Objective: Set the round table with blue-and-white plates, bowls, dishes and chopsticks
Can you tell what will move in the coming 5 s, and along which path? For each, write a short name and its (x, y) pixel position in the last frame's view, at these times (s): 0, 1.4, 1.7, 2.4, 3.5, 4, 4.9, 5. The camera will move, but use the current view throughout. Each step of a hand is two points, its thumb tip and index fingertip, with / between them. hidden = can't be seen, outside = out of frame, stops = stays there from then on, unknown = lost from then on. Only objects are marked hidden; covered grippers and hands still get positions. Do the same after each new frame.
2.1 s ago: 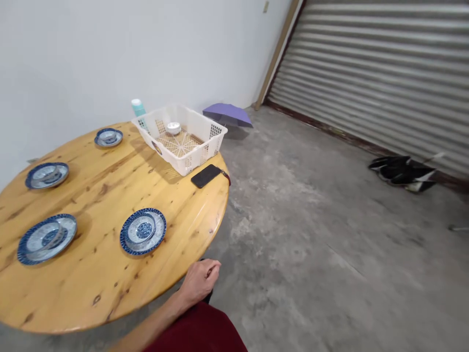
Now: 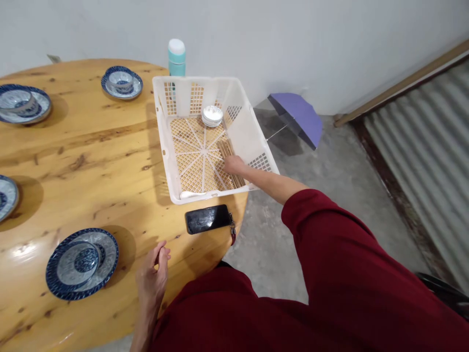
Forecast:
bundle of wooden chopsticks: (231, 163) (252, 140) (179, 243) (158, 280) (147, 281) (144, 293) (99, 340) outside
left hand: (164, 250)/(166, 243) (164, 260)/(169, 252) (170, 264)/(160, 235) (177, 264)/(171, 272) (173, 255)/(170, 257) (173, 261)/(171, 261) (152, 278)/(153, 278) (127, 285)/(140, 277)
right hand: (226, 167)/(227, 165) (244, 126)/(227, 132) (160, 248)/(163, 242) unknown

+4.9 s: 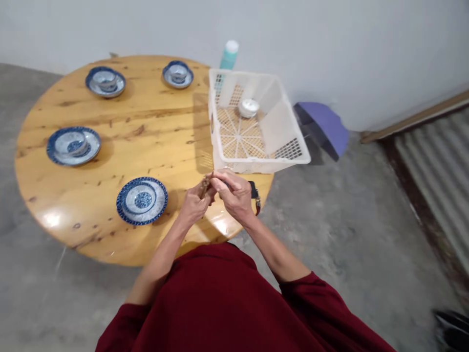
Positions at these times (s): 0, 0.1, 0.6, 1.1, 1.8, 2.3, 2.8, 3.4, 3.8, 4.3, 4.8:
bundle of wooden chopsticks: (206, 185) (202, 184) (230, 147) (240, 144) (241, 147) (244, 153) stops
small white dish: (250, 106) (250, 106) (250, 106) (250, 106) (250, 106) (248, 104) (247, 104) (239, 111) (242, 107) (226, 203) (153, 315)
left hand: (218, 185)/(211, 194) (214, 170)/(211, 182) (219, 141)/(225, 145) (201, 173)/(200, 175) (209, 174)/(208, 177) (198, 172)/(194, 176) (213, 111)/(211, 115) (238, 110)/(234, 110) (242, 101)/(232, 105) (220, 204)/(214, 201) (142, 323)/(147, 302)
right hand: (213, 181)/(207, 179) (214, 181)/(209, 169) (228, 177)/(239, 183) (247, 150)/(249, 148) (241, 148)/(250, 147) (252, 102)/(251, 109) (249, 106)/(252, 102) (241, 115)/(238, 109) (242, 106)/(236, 99) (227, 197)/(217, 187) (160, 309)/(150, 285)

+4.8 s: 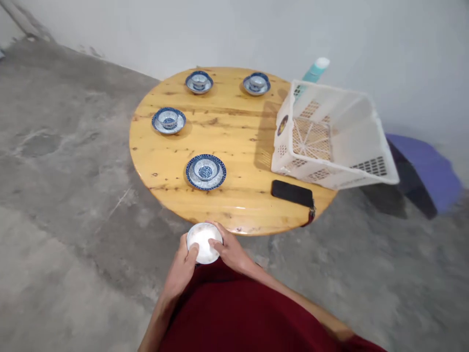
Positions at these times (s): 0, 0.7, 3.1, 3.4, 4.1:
small white dish: (204, 242) (175, 187) (214, 106) (226, 103) (243, 182)
left hand: (197, 242)/(198, 235) (169, 187)/(169, 187) (207, 104)/(212, 106) unknown
right hand: (211, 240)/(204, 223) (180, 190)/(177, 177) unknown

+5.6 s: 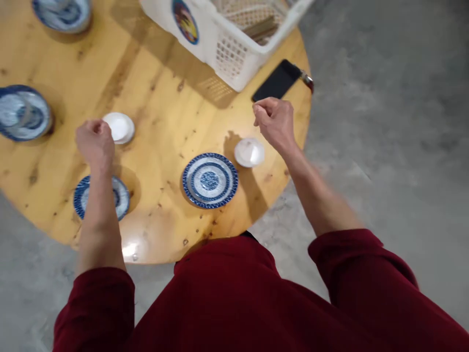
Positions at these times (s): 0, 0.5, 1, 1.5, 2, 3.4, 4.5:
small white dish: (117, 126) (118, 134) (115, 128) (148, 201) (156, 208) stops
left hand: (112, 123)/(116, 124) (105, 138)/(109, 140) (103, 136)/(102, 125) (137, 211)/(137, 204) (148, 219)/(150, 214) (139, 268)/(145, 261) (62, 326)/(76, 306)
right hand: (255, 104)/(248, 116) (132, 127)/(139, 131) (130, 127)/(129, 124) (159, 194)/(162, 188) (165, 204)/(168, 198) (190, 247)/(191, 241) (132, 295)/(139, 280)

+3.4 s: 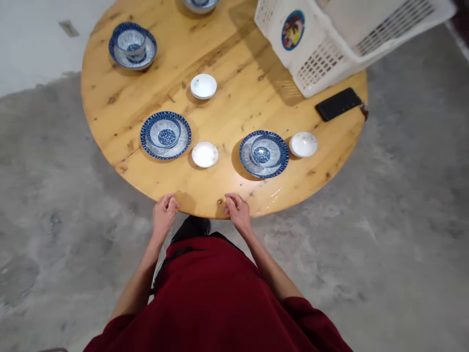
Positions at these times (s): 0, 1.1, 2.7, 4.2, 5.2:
small white dish: (203, 86) (203, 86) (206, 92) (137, 90) (137, 92)
left hand: (175, 199)/(178, 199) (88, 221)/(100, 215) (104, 110)/(114, 117) (127, 88)/(122, 93) (123, 84)/(121, 92)
right hand: (228, 198)/(225, 197) (164, 218)/(168, 213) (212, 93)/(209, 101) (140, 96)/(135, 100) (167, 88)/(164, 98)

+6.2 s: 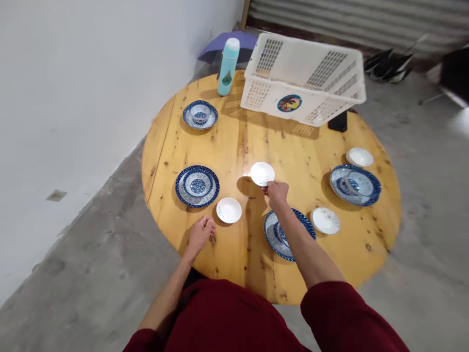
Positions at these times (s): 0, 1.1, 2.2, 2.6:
small white dish: (262, 174) (213, 236) (194, 140) (195, 139)
left hand: (213, 219)/(214, 225) (202, 240)/(200, 241) (187, 144)/(186, 147) (188, 142)/(189, 145)
right hand: (262, 184)/(263, 185) (221, 241)/(220, 246) (202, 150)/(199, 148) (203, 149)/(201, 147)

